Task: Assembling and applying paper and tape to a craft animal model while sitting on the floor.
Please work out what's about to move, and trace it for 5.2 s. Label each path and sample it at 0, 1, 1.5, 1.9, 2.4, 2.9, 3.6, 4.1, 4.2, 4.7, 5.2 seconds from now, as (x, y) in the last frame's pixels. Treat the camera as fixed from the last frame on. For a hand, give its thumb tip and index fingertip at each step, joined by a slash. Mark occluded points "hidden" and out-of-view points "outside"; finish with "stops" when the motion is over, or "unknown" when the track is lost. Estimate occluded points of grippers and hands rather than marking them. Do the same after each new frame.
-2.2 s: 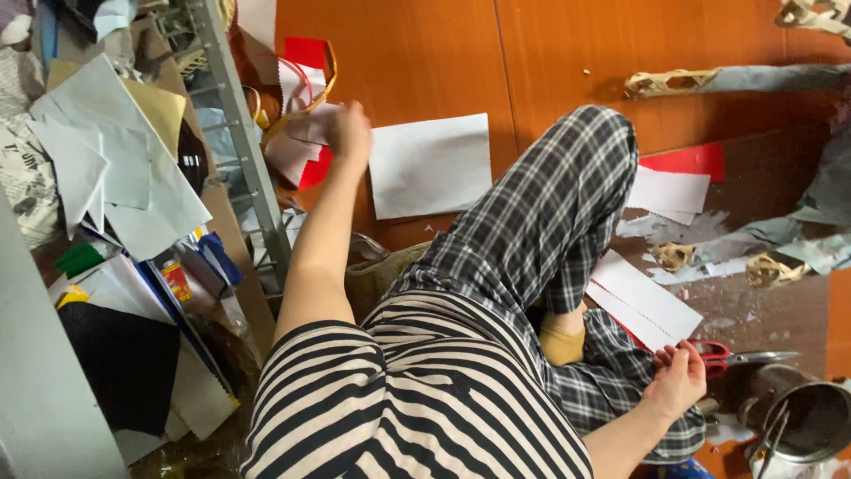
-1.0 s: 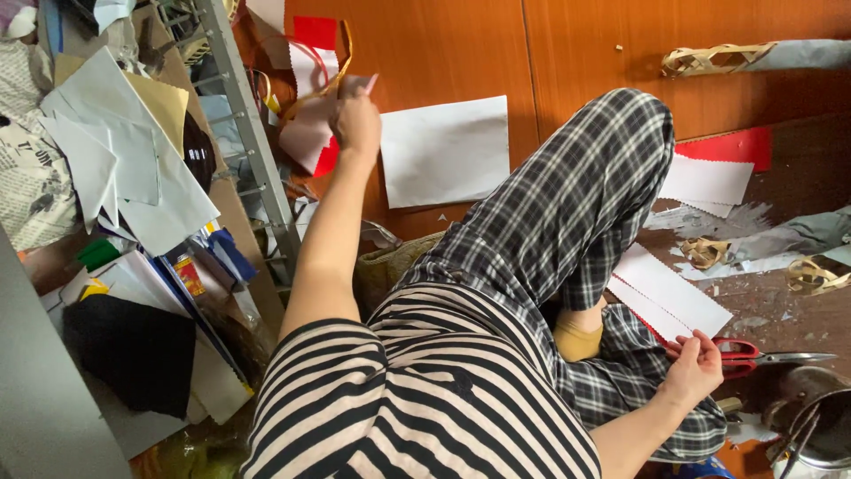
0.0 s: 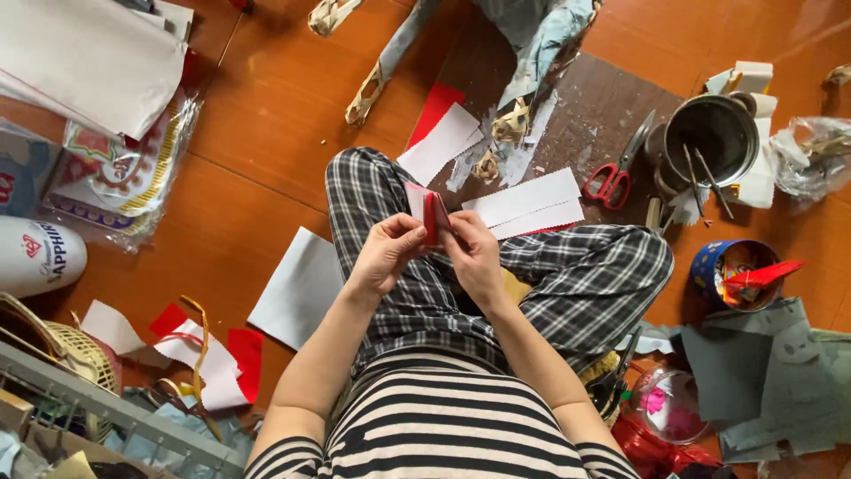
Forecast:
red paper strip with white back: (427, 210) (495, 227) (473, 216) (472, 215) (470, 234) (468, 251) (617, 248) outside outside (711, 467) (730, 438)
left hand: (418, 229)/(419, 229) (440, 232)/(442, 212) (438, 223)/(434, 220) (445, 232)/(441, 222) (448, 238)/(448, 230) (449, 239)/(453, 231) (421, 179)/(428, 182) (457, 181)/(459, 184) (461, 191)/(463, 194) (459, 247)/(461, 242) (455, 112)/(472, 128)
right hand: (442, 232)/(438, 222) (446, 235)/(452, 226) (434, 239)/(463, 242) (434, 242)/(463, 244) (432, 255)/(442, 235) (438, 258)/(447, 239) (665, 264)/(674, 254) outside outside outside (692, 401)/(690, 402)

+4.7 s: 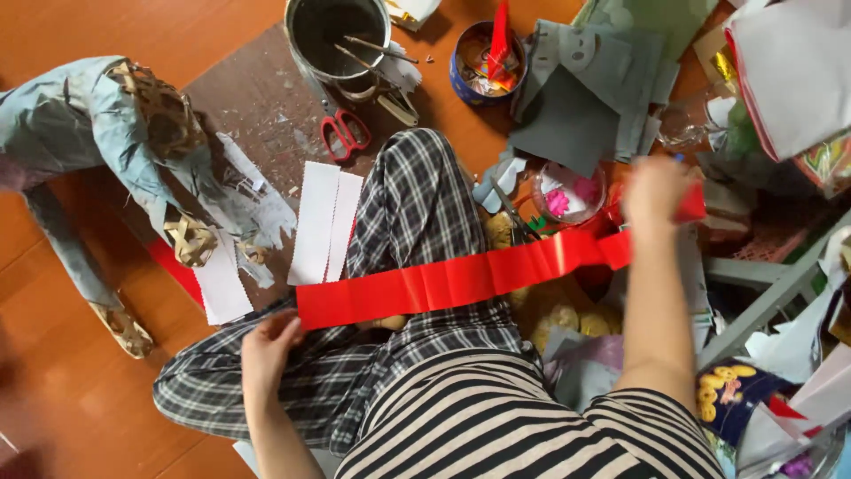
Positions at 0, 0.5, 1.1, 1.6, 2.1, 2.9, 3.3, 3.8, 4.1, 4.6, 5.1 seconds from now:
red paper strip with white back: (512, 269) (459, 264) stops
bamboo and paper animal model: (66, 126) (66, 126) (26, 153) (46, 158) outside stops
black paper sheet: (569, 122) (569, 122) (567, 131) (550, 127) (402, 198) (380, 259) (368, 261) (355, 256) (327, 270) (251, 332) (224, 335)
black paper sheet: hidden hidden hidden hidden hidden hidden hidden (471, 154) (510, 146) stops
left hand: (296, 321)/(295, 312) (115, 305)/(158, 276) (141, 276)/(162, 265) (174, 307)/(212, 275) (393, 277)/(367, 230) (329, 284)/(325, 261) (324, 296)/(319, 272) (307, 285)/(320, 273) (283, 305)/(295, 294) (216, 367)/(230, 341) (195, 364)/(211, 334)
right hand: (638, 172)/(642, 178) (535, 156)/(536, 157) (544, 155)/(545, 154) (537, 141)/(548, 141) (399, 245)/(406, 246) outside (415, 239)/(421, 212) (504, 167)/(507, 158) (530, 145)/(558, 117) (268, 294)/(251, 278) (286, 301)/(227, 307)

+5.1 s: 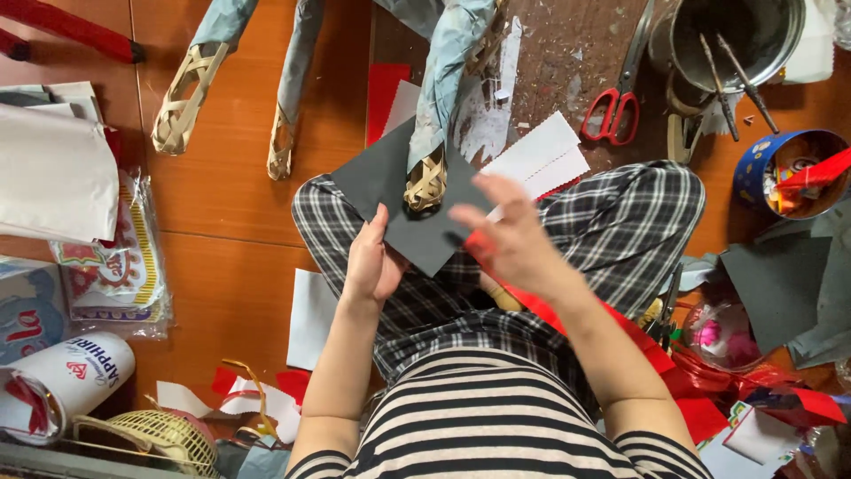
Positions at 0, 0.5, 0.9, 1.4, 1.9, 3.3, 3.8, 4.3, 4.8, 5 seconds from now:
red paper strip with white back: (625, 333) (625, 333) (625, 333) (625, 333) (625, 333) (625, 333) (625, 333) (597, 312) (610, 318) (610, 322)
bamboo and paper animal model: (419, 27) (419, 27) (440, 13) (436, 26) (428, 17) (440, 21) (441, 52) (448, 40) (473, 30) (481, 43)
black paper sheet: (410, 200) (423, 174) (430, 173) (441, 183) (450, 183) (434, 177) (433, 173) (430, 170) stops
left hand: (379, 206)/(402, 190) (429, 196)/(402, 165) (432, 158)/(403, 135) (459, 148)/(431, 107) (458, 151)/(439, 116) (454, 147)/(446, 122) (442, 123)/(441, 123) (435, 121)/(436, 131) (414, 116)/(429, 122) (421, 120)/(437, 123)
right hand: (491, 230)/(464, 201) (447, 169)/(452, 166) (446, 156)/(452, 150) (444, 135)/(447, 141) (446, 223)/(450, 226) (438, 144)/(448, 133) (472, 189)/(481, 168) (496, 218)/(501, 194) (777, 360)/(775, 361) (773, 404)/(764, 404)

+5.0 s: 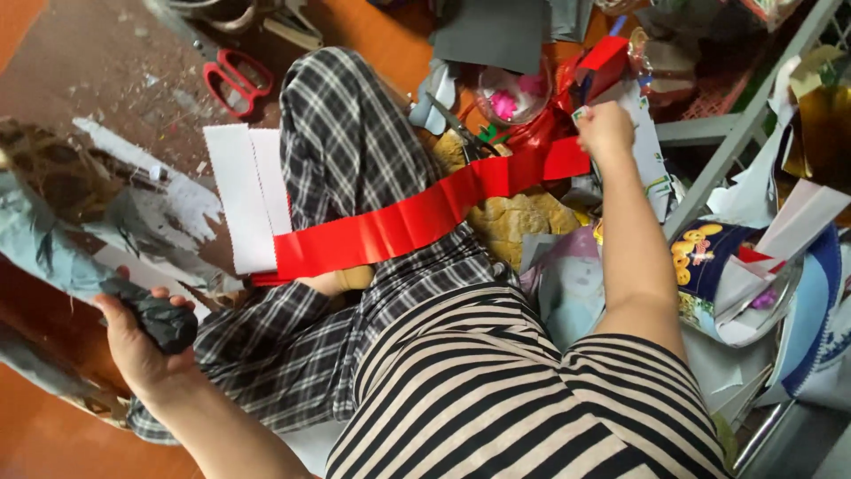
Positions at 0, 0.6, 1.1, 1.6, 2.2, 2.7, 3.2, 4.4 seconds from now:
red paper strip with white back: (445, 204) (445, 209) (448, 206) (362, 61) (311, 84) (225, 195) (205, 246) (216, 223)
bamboo and paper animal model: (33, 220) outside outside outside outside outside stops
black paper sheet: (160, 319) (168, 314) (175, 310) (178, 317) (185, 290) (195, 301) (205, 313) hidden
left hand: (98, 308)/(128, 282) (105, 298)/(134, 278) (116, 293)/(143, 284) (103, 308)/(155, 292) (97, 289)/(100, 286) (129, 326)/(140, 310) (128, 337)/(140, 322) (196, 281)/(141, 295)
right hand: (576, 120)/(574, 126) (560, 126)/(568, 142) (531, 39)/(542, 6) outside (128, 125)/(78, 104) (182, 329)/(113, 330) (195, 260)/(186, 252) (152, 264)/(155, 275)

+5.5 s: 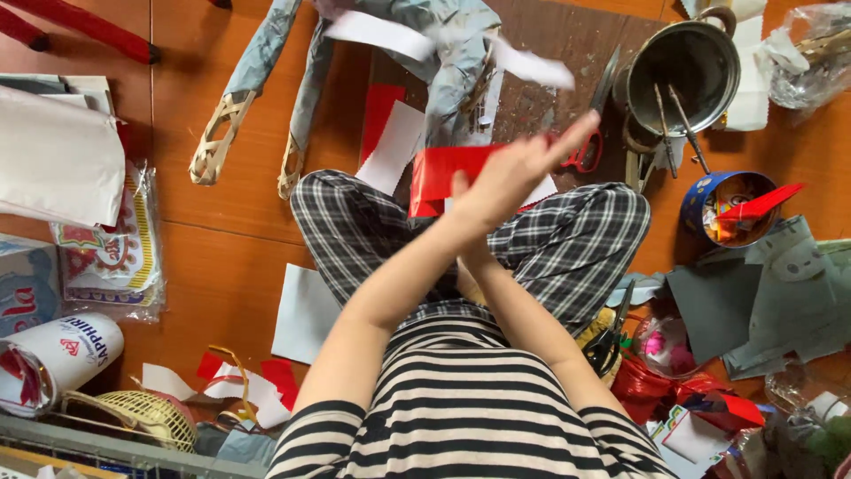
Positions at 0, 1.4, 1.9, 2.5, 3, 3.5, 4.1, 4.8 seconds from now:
red paper strip with white back: (449, 170) (423, 183) (474, 158) (439, 158) (424, 170) (484, 130) (435, 146) (460, 110)
left hand: (533, 162)/(585, 124) (400, 153)/(344, 121) (463, 162)/(448, 121) (441, 175)/(414, 137) (421, 152)/(373, 108) (487, 143)/(474, 81) (453, 159)/(424, 108) (453, 168)/(462, 134)
right hand: (449, 187)/(454, 173) (432, 157)/(420, 146) (472, 171)/(459, 161) (434, 152)/(424, 152) (448, 126)/(414, 135) (485, 141)/(475, 136) (459, 104)/(436, 105) (500, 122)/(478, 103)

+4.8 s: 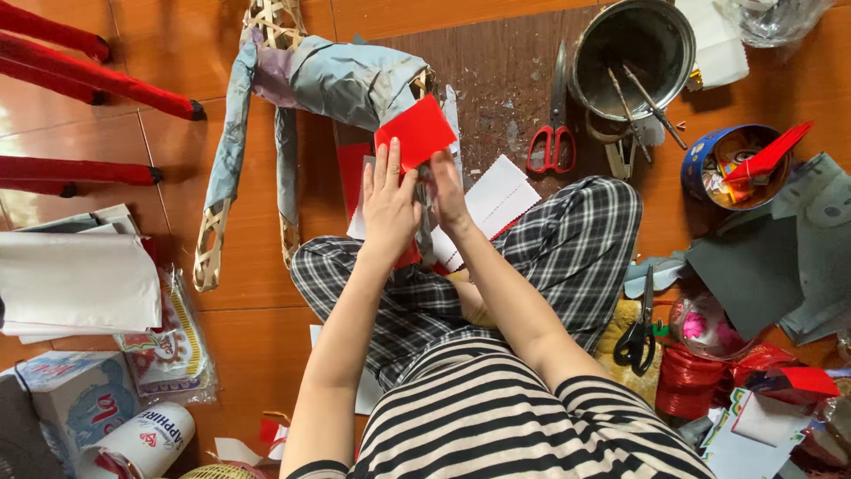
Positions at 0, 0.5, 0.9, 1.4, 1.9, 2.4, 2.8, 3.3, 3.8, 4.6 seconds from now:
red paper strip with white back: (415, 144) (397, 163) (397, 168) (401, 176) (399, 174) (484, 69) (555, 79) (578, 75) (561, 109) (561, 109)
bamboo and paper animal model: (346, 82) (348, 86) (349, 86) (348, 88) (345, 81) (413, 12) (443, 4) (450, 8) (427, 16) (427, 16)
black paper sheet: hidden hidden (409, 270) (414, 266) (411, 258) (479, 139) (552, 133) (577, 117) (570, 133) (570, 133)
black paper sheet: (747, 271) (747, 271) (747, 271) (747, 271) (747, 271) (747, 271) (747, 271) (754, 274) (747, 274) (499, 276)
left hand: (414, 202)/(413, 170) (411, 209)/(371, 165) (413, 210)/(371, 167) (416, 223)/(384, 190) (226, 274)/(183, 289) (295, 199)/(281, 182) (356, 216)/(346, 206) (343, 224)/(345, 214) (400, 263)/(401, 256) (458, 267)/(463, 255)
right hand: (446, 148)/(423, 136) (422, 130)/(415, 128) (420, 126)/(438, 102) (418, 96)/(436, 87) (420, 212)/(404, 206) (512, 166)/(515, 132) (684, 245)/(693, 251) (715, 275)/(717, 275) (705, 263)/(710, 272) (493, 275)/(487, 265)

